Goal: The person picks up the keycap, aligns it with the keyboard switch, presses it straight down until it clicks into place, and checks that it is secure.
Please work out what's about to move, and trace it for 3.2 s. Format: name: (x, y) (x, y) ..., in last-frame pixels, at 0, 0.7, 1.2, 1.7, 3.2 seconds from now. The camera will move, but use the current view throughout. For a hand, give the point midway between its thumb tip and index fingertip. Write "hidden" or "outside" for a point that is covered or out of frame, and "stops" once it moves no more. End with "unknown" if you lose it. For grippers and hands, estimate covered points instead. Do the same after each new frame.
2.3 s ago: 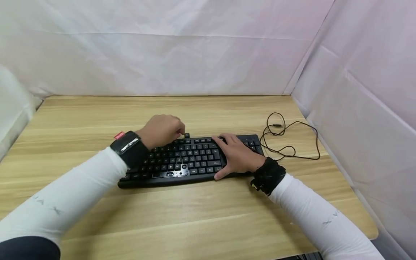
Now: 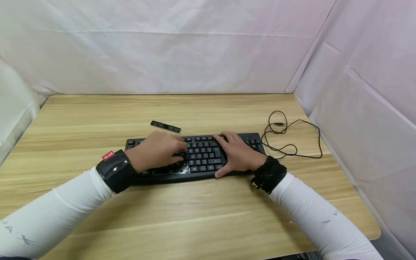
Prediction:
small black square keycap: hidden (185, 163) (185, 166) (185, 169) (194, 169)

